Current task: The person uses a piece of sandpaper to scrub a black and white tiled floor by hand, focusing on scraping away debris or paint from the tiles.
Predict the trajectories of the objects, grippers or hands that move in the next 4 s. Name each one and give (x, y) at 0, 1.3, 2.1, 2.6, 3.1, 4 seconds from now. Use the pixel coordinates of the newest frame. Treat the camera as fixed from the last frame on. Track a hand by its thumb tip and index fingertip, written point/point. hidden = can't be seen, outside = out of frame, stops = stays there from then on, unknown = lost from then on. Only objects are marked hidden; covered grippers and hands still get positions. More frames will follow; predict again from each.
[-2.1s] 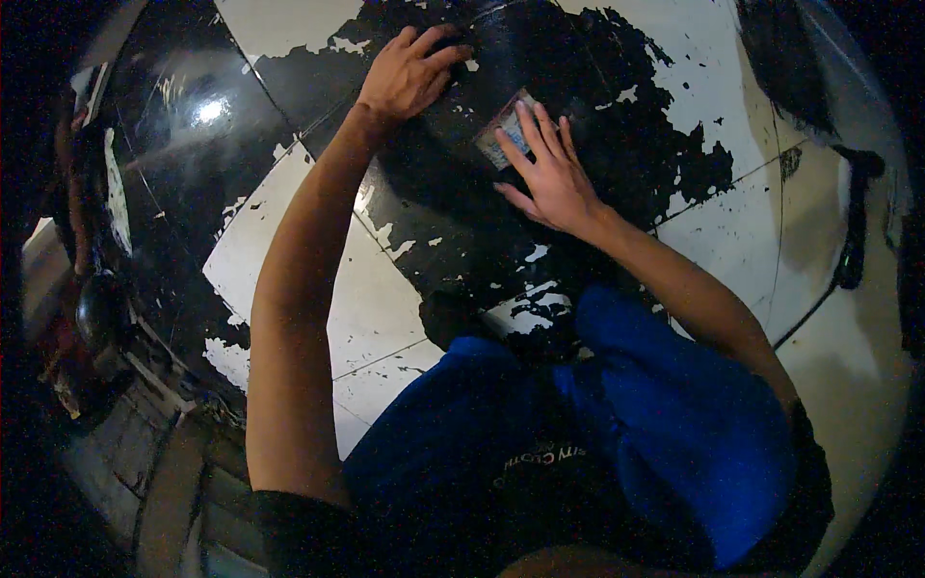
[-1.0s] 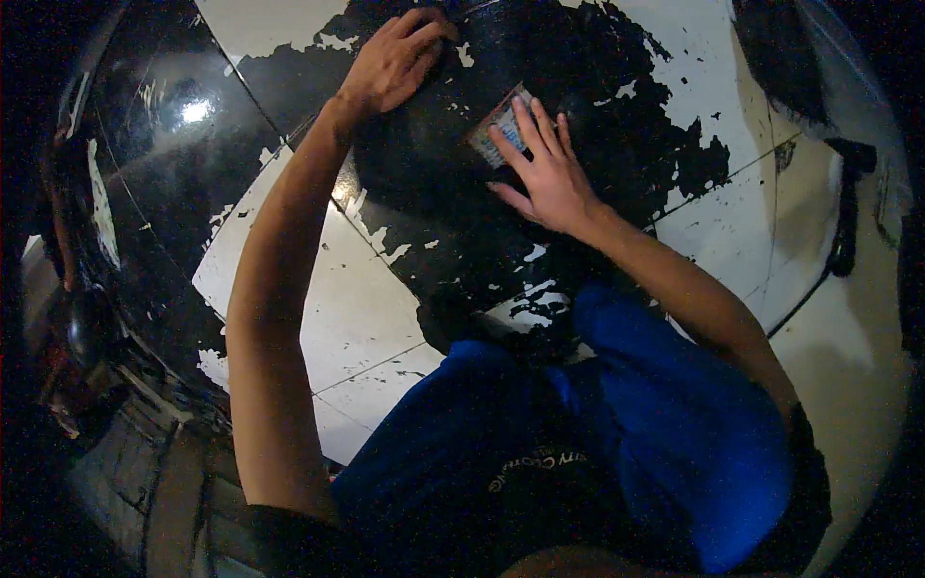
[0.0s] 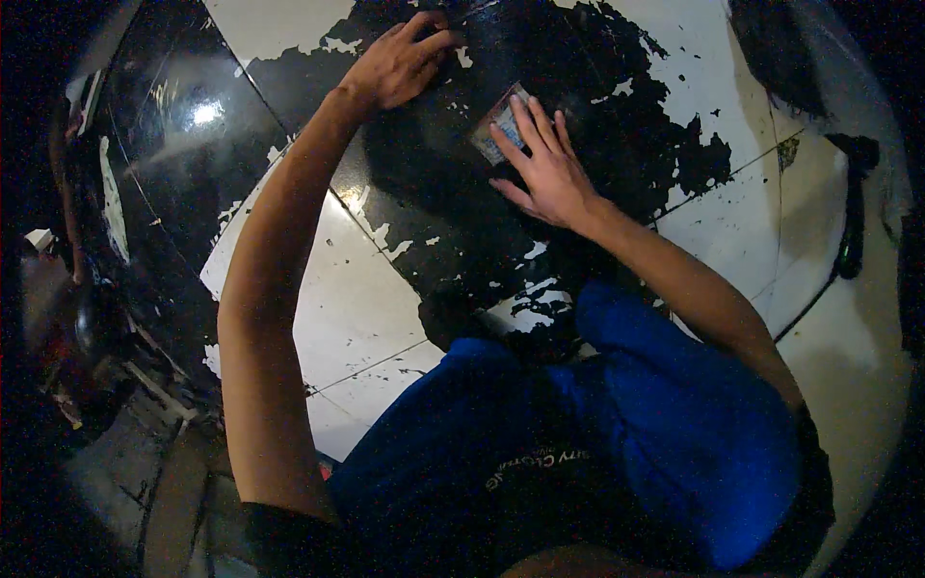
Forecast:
small grey piece of sandpaper: (504, 124) (503, 126) (502, 124) (502, 123) (541, 136) (444, 199)
left hand: (434, 59)/(463, 40) (454, 64)/(462, 55) (429, 69)/(458, 55) (449, 65)/(458, 48) (413, 75)/(415, 52) (356, 149)/(339, 123)

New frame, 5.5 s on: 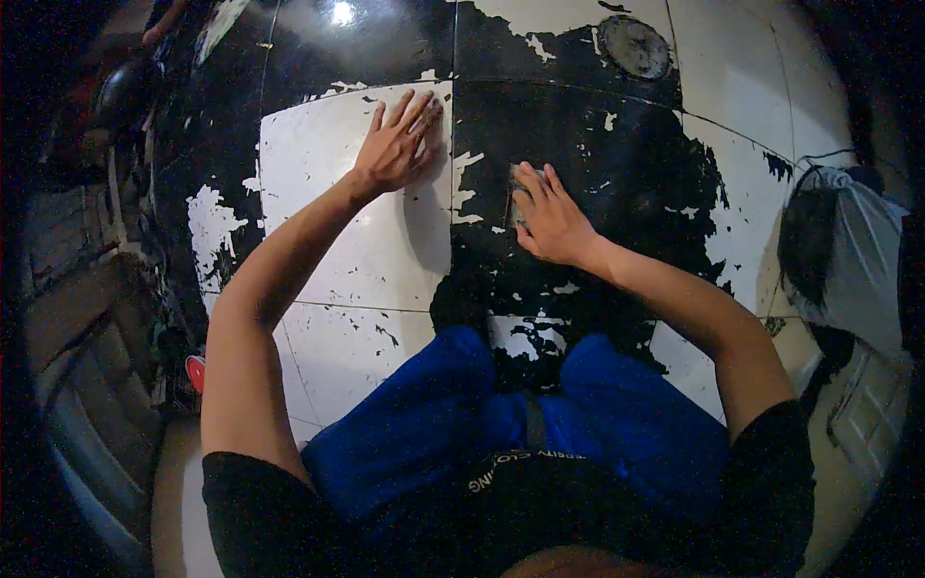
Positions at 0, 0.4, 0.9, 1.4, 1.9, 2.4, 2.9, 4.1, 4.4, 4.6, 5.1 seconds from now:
left hand: (435, 145)/(442, 103) (439, 135)/(447, 97) (445, 114)/(454, 81) (417, 96)/(418, 75) (415, 71)/(408, 68) (410, 69)/(415, 64) (415, 70)/(417, 67) (413, 73)/(425, 67) (417, 74)/(423, 68) (414, 74)/(421, 66) (408, 72)/(417, 68)

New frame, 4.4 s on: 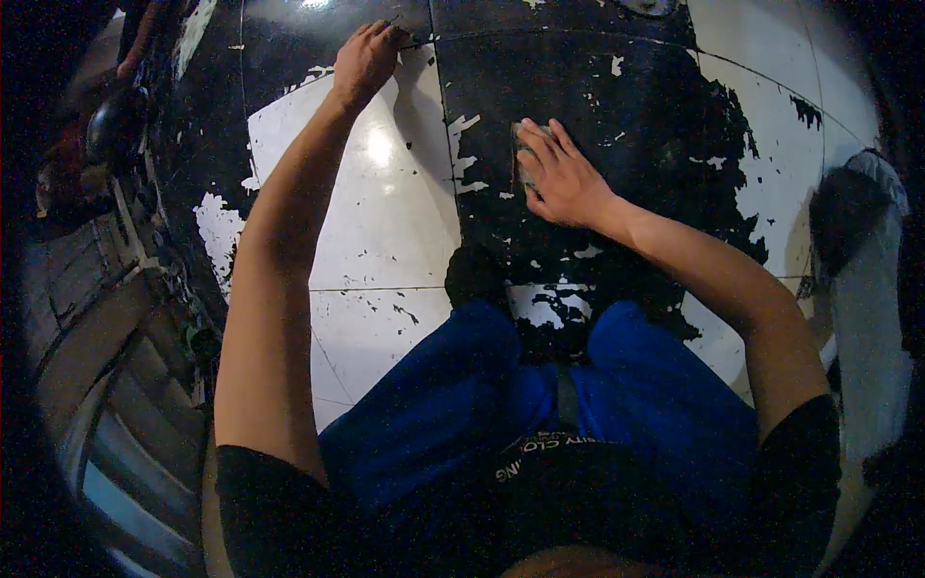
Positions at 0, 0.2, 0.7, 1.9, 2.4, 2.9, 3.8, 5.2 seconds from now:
left hand: (395, 43)/(402, 35) (393, 44)/(399, 34) (386, 42)/(395, 36) (402, 35)/(394, 29) (380, 15)/(365, 8) (391, 41)/(391, 32) (395, 44)/(390, 31) (384, 37)/(381, 28)

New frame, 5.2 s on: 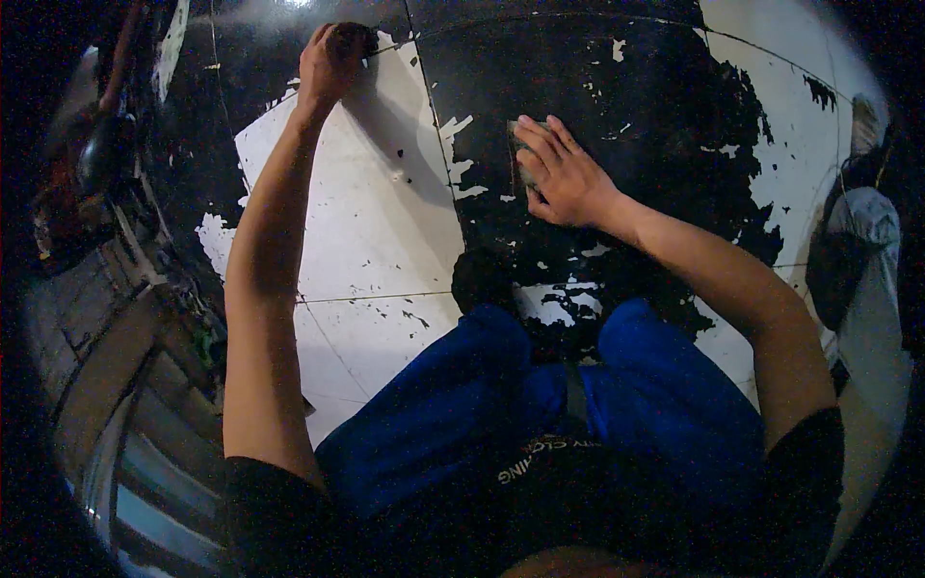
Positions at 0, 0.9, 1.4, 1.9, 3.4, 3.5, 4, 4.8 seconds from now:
small grey piece of sandpaper: (528, 155) (564, 149) (675, 116) (673, 119) (680, 7) (683, 3) (644, 113) (719, 77)
left hand: (365, 38)/(360, 28) (375, 38)/(373, 27) (369, 53)/(381, 36) (364, 46)/(370, 33) (384, 76)/(373, 66) (380, 78)/(374, 67) (403, 100)/(394, 93) (474, 217)/(441, 177)
right hand: (531, 192)/(521, 154) (566, 182)/(557, 144) (647, 134)/(673, 101) (649, 139)/(668, 106) (659, 12)/outside (658, 3)/outside (644, 140)/(630, 130) (716, 92)/(713, 74)

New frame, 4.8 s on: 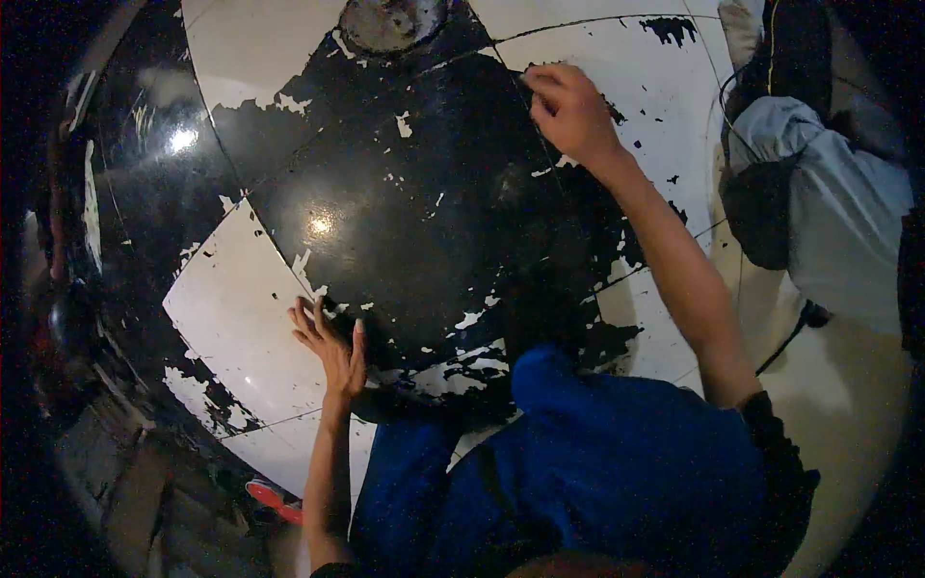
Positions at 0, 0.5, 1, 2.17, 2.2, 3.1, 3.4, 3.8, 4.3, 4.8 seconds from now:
small grey piece of sandpaper: (535, 81) (527, 79) (524, 73) (488, 198) (488, 200) (483, 90) (485, 90) (513, 229) (515, 234) (512, 207)
left hand: (359, 322)/(318, 297) (357, 317)/(318, 292) (359, 313)/(320, 290) (481, 237)/(476, 203) (478, 238)/(475, 204) (470, 127)/(482, 77) (469, 128)/(488, 80) (496, 275)/(516, 231) (497, 271)/(512, 224) (481, 233)/(497, 181)
right hand: (538, 99)/(527, 81) (543, 86)/(528, 73) (535, 89)/(519, 76) (515, 240)/(497, 209) (517, 241)/(498, 209) (506, 117)/(493, 79) (505, 122)/(501, 82) (522, 279)/(524, 235) (549, 264)/(528, 232) (546, 243)/(526, 201)

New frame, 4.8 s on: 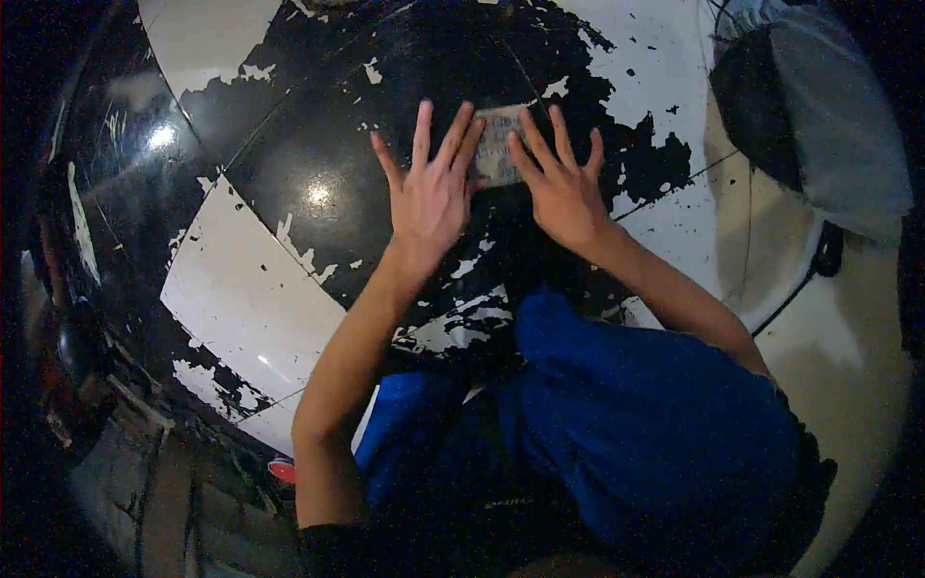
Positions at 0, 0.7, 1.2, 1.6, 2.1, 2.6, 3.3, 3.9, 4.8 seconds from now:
small grey piece of sandpaper: (499, 146) (478, 76) (478, 47) (445, 10) (281, 114) (242, 175) (422, 18) (474, 105) (373, 58)
left hand: (468, 177)/(478, 120) (443, 107)/(453, 59) (466, 94)/(459, 41) (441, 49)/(423, 0) (305, 157)/(270, 125) (295, 197)/(237, 189) (440, 63)/(402, 9) (472, 149)/(450, 98) (370, 105)/(353, 52)
right hand: (539, 182)/(513, 139) (518, 113)/(495, 63) (478, 90)/(491, 37) (458, 44)/(456, 1) (314, 143)/(299, 115) (273, 198)/(249, 169) (437, 50)/(438, 3) (485, 147)/(490, 93) (389, 99)/(386, 44)

